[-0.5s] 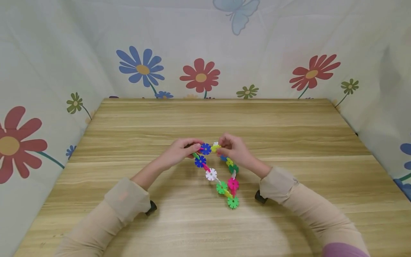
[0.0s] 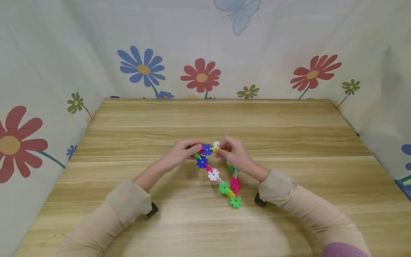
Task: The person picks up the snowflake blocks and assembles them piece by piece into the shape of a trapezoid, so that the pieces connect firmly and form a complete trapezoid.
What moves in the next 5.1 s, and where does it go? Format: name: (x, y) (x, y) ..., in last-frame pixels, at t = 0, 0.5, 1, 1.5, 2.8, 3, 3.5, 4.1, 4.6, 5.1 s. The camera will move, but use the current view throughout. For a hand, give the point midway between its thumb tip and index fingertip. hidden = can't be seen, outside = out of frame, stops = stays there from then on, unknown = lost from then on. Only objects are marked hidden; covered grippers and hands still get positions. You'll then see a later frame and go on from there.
multicolored snowflake block assembly: (220, 173) (223, 171) (223, 170) (224, 170) (219, 170) (219, 171) (218, 174) (218, 176) (218, 176) (211, 162)
yellow snowflake block: (215, 149) (214, 150) (214, 152) (217, 153) (208, 147) (209, 147) (208, 148) (209, 149) (209, 151) (197, 142)
left hand: (201, 145) (206, 149) (207, 152) (210, 153) (201, 148) (201, 148) (201, 148) (203, 149) (203, 149) (192, 142)
right hand: (213, 150) (211, 151) (217, 141) (216, 138) (218, 136) (217, 139) (215, 143) (214, 145) (213, 145) (217, 142)

